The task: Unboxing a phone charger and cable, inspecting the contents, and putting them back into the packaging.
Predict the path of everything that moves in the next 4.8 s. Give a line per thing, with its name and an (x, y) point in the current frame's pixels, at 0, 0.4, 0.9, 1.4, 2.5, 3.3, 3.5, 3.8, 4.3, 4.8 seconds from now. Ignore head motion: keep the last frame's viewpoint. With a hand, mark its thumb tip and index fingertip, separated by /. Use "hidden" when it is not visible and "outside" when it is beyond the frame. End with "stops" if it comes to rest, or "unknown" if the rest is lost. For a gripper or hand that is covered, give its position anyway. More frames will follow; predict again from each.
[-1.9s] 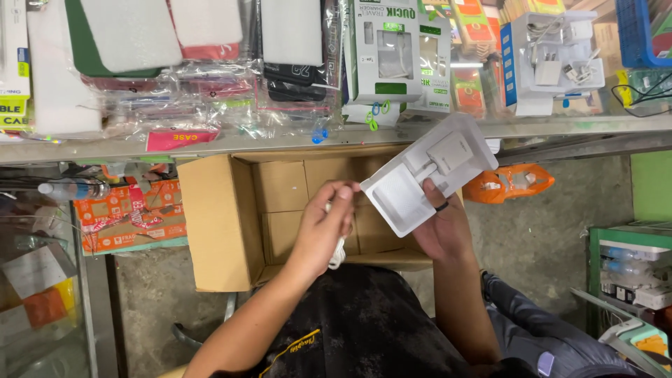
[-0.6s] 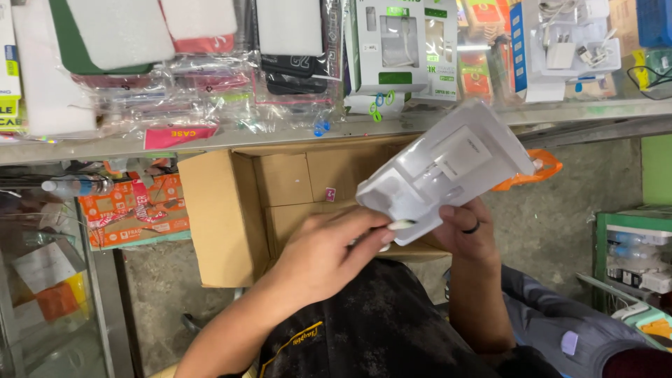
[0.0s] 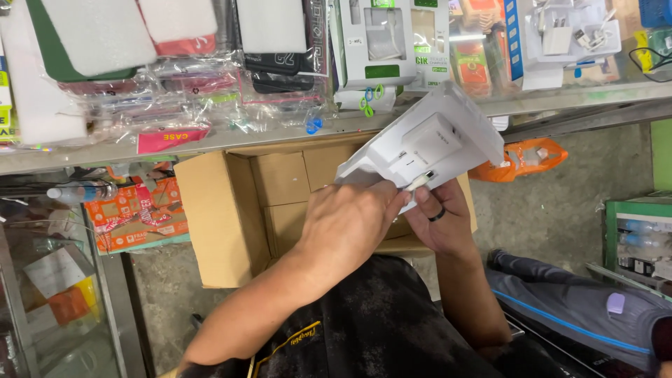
white plastic tray with charger: (422, 150) (411, 149) (421, 146) (427, 151) (438, 159) (414, 175) (401, 172) (391, 168) (381, 161) (379, 174)
coiled white USB cable: (414, 186) (403, 185) (399, 201) (393, 193) (410, 204) (393, 215) (385, 213) (378, 211) (370, 204) (369, 215)
white and green charger box: (430, 42) (430, 42) (430, 42) (430, 42) (430, 42) (430, 42) (430, 42) (430, 42) (452, 71) (448, 68)
left hand: (407, 198)/(386, 208) (402, 190)/(375, 195) (401, 220)/(391, 195) (375, 213)/(396, 192) (390, 207)/(390, 179) (384, 202)/(386, 179) (372, 202)/(373, 182) (363, 199)/(364, 180) (355, 193)/(354, 174) (354, 203)/(353, 185)
right hand: (420, 190)/(417, 156) (409, 182)/(406, 156) (419, 178)/(417, 151) (422, 176)/(418, 151) (444, 177)/(435, 158) (446, 183)/(432, 173) (463, 125)/(461, 126) (402, 92)/(439, 53) (473, 111)/(488, 84) (421, 105)/(451, 44)

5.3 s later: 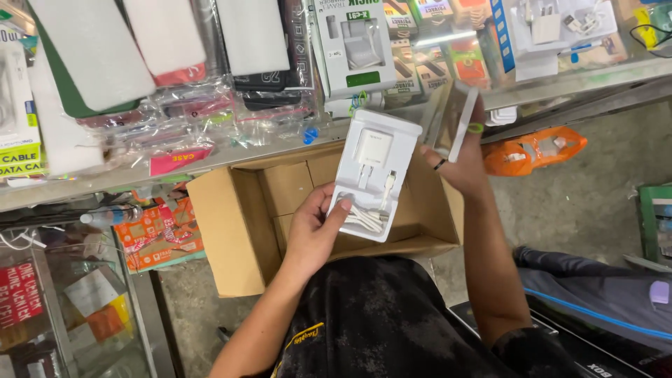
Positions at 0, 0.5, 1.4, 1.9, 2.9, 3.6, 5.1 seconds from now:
white plastic tray with charger: (374, 174) (377, 177) (399, 217) (399, 230) (402, 231) (393, 235) (373, 225)
coiled white USB cable: (365, 217) (372, 218) (375, 256) (374, 269) (370, 266) (360, 264) (348, 260)
white and green charger box: (449, 119) (429, 152) (451, 120) (438, 129) (433, 140) (426, 148) (413, 151)
left hand: (346, 203)/(349, 187) (357, 203)/(358, 191) (363, 232)/(366, 211) (363, 244)/(367, 222) (364, 238)/(371, 218) (357, 234)/(364, 217) (338, 232)/(344, 215)
right hand: (425, 149)/(478, 96) (402, 179)/(431, 127) (438, 146)/(464, 109) (427, 156)/(452, 119) (428, 161)/(450, 127) (424, 167)/(443, 134) (411, 168)/(432, 134)

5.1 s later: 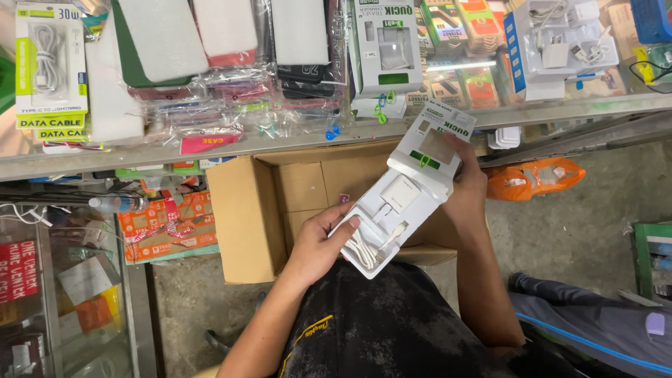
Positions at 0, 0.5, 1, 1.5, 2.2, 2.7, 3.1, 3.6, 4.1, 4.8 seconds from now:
white plastic tray with charger: (388, 216) (395, 222) (379, 213) (382, 213) (383, 215) (379, 213) (403, 214) (395, 233) (398, 236) (422, 239)
coiled white USB cable: (362, 249) (367, 255) (351, 245) (359, 242) (373, 234) (376, 231) (394, 237) (390, 261) (397, 263) (419, 267)
white and green charger box: (433, 147) (426, 152) (429, 148) (444, 138) (427, 148) (427, 128) (437, 132) (417, 147) (403, 148) (426, 149)
left hand: (355, 220)/(360, 206) (359, 225)/(364, 210) (344, 214)/(347, 197) (349, 211)/(352, 191) (358, 207)/(355, 182) (363, 209)/(353, 176) (382, 237)/(369, 185) (370, 209)/(367, 175) (368, 206)/(369, 191) (401, 306)/(407, 212)
right hand: (427, 167)/(448, 136) (419, 177)/(435, 142) (425, 172)/(440, 140) (437, 171)/(452, 138) (416, 232)/(422, 163) (403, 223)/(415, 158) (465, 192)/(433, 167) (456, 204)/(421, 186) (455, 188)/(415, 184) (485, 189)/(437, 183)

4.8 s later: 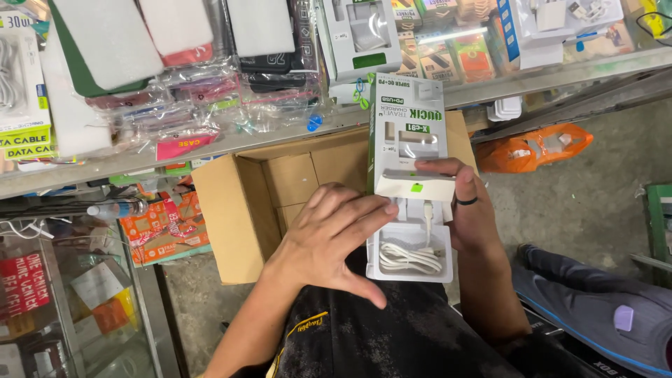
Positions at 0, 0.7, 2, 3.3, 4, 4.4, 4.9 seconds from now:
white plastic tray with charger: (412, 229) (412, 221) (404, 222) hidden hidden hidden (413, 199)
coiled white USB cable: (410, 258) (406, 245) (399, 244) hidden hidden hidden hidden
white and green charger box: (410, 134) (424, 128) (412, 134) (410, 145) (399, 162) (398, 172) (414, 192)
left hand: (388, 303)/(387, 206) (384, 263)/(388, 189) (380, 272)/(375, 207) (389, 211)/(375, 161) (385, 217)/(380, 173) (385, 218)/(373, 168) (364, 219)/(371, 189)
right hand: (473, 173)/(425, 169) (477, 183)/(434, 167) (466, 185)/(424, 173) (458, 205)/(417, 185) (449, 250)/(432, 175) (432, 200)/(431, 178) (441, 223)/(478, 180)

